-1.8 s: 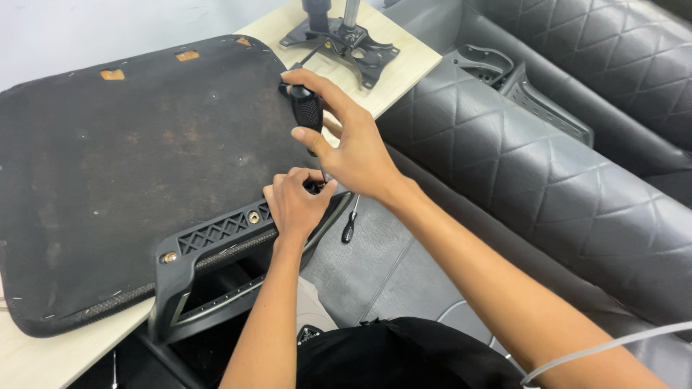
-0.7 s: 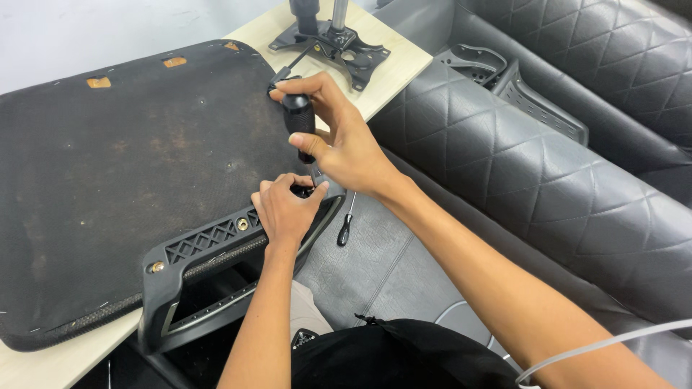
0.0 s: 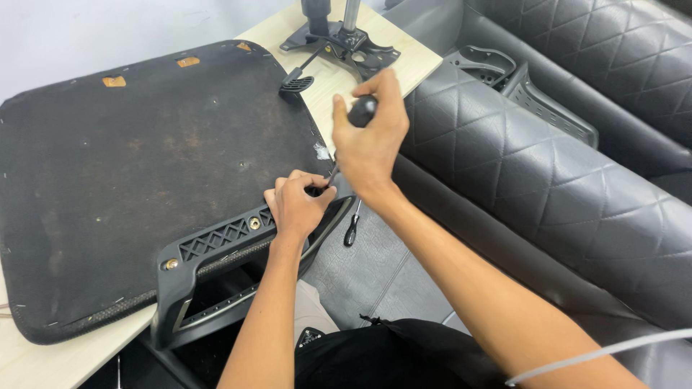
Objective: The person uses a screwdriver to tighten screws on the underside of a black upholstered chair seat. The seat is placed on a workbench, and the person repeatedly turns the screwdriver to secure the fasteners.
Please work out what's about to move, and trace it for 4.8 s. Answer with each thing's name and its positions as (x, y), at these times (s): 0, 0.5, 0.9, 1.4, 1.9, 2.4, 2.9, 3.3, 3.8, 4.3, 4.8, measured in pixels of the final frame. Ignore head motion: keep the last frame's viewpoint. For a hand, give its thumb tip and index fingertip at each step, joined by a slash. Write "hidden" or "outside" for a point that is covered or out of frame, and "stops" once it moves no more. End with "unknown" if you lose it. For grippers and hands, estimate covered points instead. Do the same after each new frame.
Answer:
large black-handled screwdriver: (358, 119) (336, 134) (334, 134) (324, 136) (296, 151) (317, 139) (335, 136) (346, 120) (353, 127) (326, 123) (323, 118)
left hand: (334, 191)/(327, 186) (339, 189)/(325, 189) (339, 188)/(326, 190) (338, 188)/(325, 188) (336, 187)/(325, 190) (336, 188)/(328, 189) (338, 191)/(326, 187) (335, 191)/(321, 171) (331, 190)/(323, 177) (336, 187)/(322, 180) (333, 190)/(322, 173)
right hand: (325, 99)/(358, 88) (315, 61)/(333, 112) (328, 39)/(334, 84) (309, 47)/(311, 103) (230, 97)/(283, 133) (293, 42)/(309, 90) (337, 65)/(339, 73) (344, 128)/(351, 69) (331, 128)/(362, 86) (312, 134)/(319, 87) (296, 124)/(306, 80)

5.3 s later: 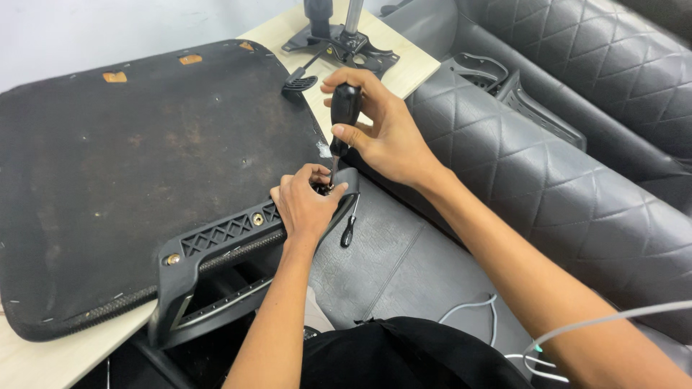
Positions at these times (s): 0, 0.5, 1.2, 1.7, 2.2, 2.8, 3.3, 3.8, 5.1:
large black-handled screwdriver: (343, 120) (366, 124) (353, 122) (343, 121) (354, 124) (325, 122) (352, 116) (353, 116) (350, 151)
right hand: (331, 137)/(329, 84) (352, 132)/(369, 80) (334, 134)/(340, 82) (335, 134)/(331, 87) (330, 132)/(351, 80) (310, 137)/(305, 84) (331, 128)/(353, 75) (339, 128)/(338, 94) (364, 53)/(358, 103)

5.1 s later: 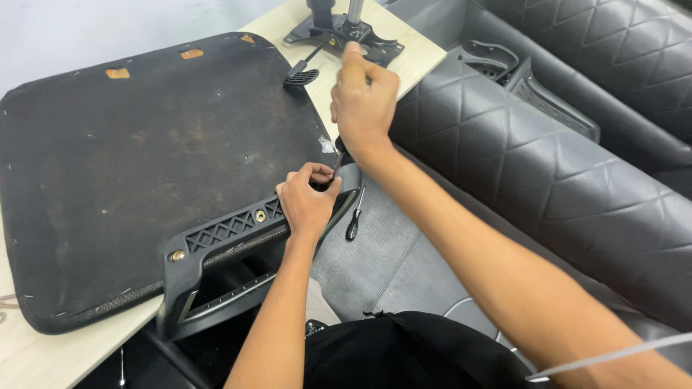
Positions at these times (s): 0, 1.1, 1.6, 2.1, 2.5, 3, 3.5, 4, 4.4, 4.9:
large black-handled screwdriver: (342, 145) (352, 143) (341, 138) (344, 148) (312, 148) (333, 127) (326, 158) (315, 136) (319, 137) (336, 142)
right hand: (350, 45)/(347, 96) (395, 38)/(370, 62) (318, 53)/(361, 102) (367, 48)/(355, 104) (258, 125)/(302, 152) (308, 68)/(337, 88) (314, 70)/(315, 119) (262, 103)/(307, 121) (282, 72)/(306, 97) (327, 73)/(331, 101)

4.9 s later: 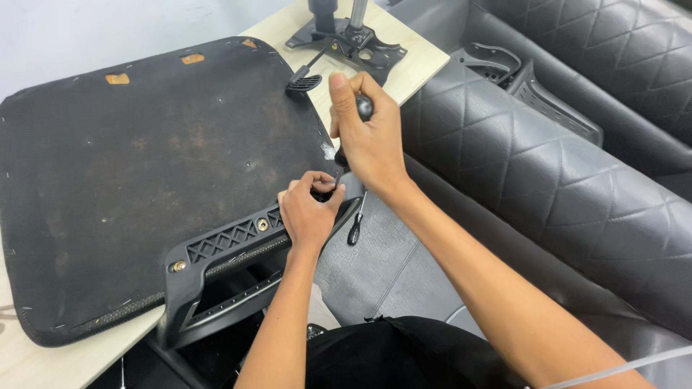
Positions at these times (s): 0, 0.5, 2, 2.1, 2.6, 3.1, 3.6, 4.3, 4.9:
large black-handled screwdriver: (345, 151) (351, 123) (355, 121) (376, 130) (412, 195) (423, 208) (375, 154) (406, 73) (377, 130)
left hand: (342, 187)/(331, 184) (341, 189)/(325, 172) (339, 189)/(328, 180) (340, 191)/(328, 180) (343, 191)/(338, 185) (333, 213)/(296, 166) (328, 241)/(300, 163) (322, 234)/(303, 162) (324, 228)/(306, 161)
right hand: (339, 81)/(341, 109) (331, 132)/(348, 81) (339, 118)/(370, 92) (350, 106)/(377, 102) (420, 203)/(425, 184) (408, 178)/(420, 214) (356, 117)/(372, 145) (386, 62)/(395, 97) (352, 117)/(359, 137)

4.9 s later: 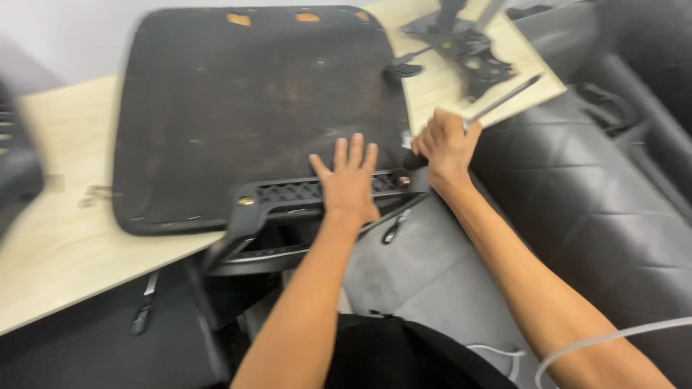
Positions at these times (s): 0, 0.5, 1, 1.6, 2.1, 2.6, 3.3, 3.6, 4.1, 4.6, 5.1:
large black-handled screwdriver: (456, 131) (454, 134) (481, 115) (460, 131) (459, 172) (433, 205) (450, 198) (458, 196) (463, 203) (460, 151) (432, 141)
left hand: (368, 213)/(371, 143) (373, 220)/(373, 144) (368, 217)/(368, 144) (369, 218)/(368, 144) (397, 183)/(381, 160) (392, 177)/(381, 168) (388, 185)/(385, 176) (394, 186)/(389, 179) (390, 185)/(388, 179) (380, 184)/(387, 178) (392, 186)/(387, 178)
right hand: (436, 112)/(436, 133) (446, 112)/(448, 148) (473, 95)/(468, 131) (462, 107)/(459, 107) (440, 146)/(447, 162) (424, 214)/(422, 176) (460, 221)/(454, 191) (469, 214)/(468, 189) (471, 221)/(469, 200) (444, 152)/(462, 146) (434, 76)/(430, 121)

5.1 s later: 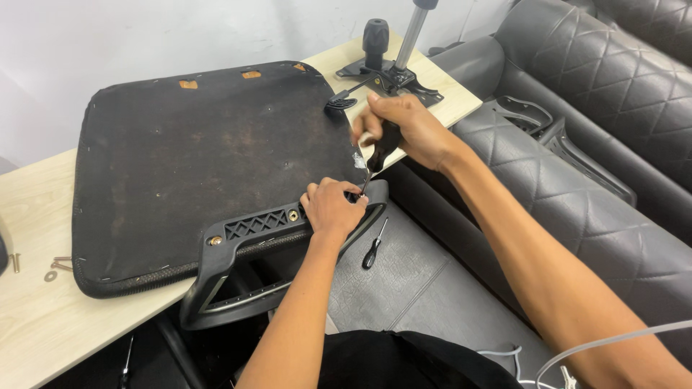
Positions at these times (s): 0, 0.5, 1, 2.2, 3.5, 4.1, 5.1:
large black-handled screwdriver: (383, 147) (372, 145) (391, 147) (397, 140) (379, 142) stops
left hand: (363, 200)/(358, 194) (365, 198)/(356, 197) (364, 204)/(359, 197) (368, 212)/(354, 199) stops
right hand: (372, 94)/(378, 131) (363, 93)/(364, 99) (401, 88)/(397, 87) (381, 135)/(399, 99) (368, 150)/(376, 106) (384, 137)/(389, 104) (382, 128)/(396, 111)

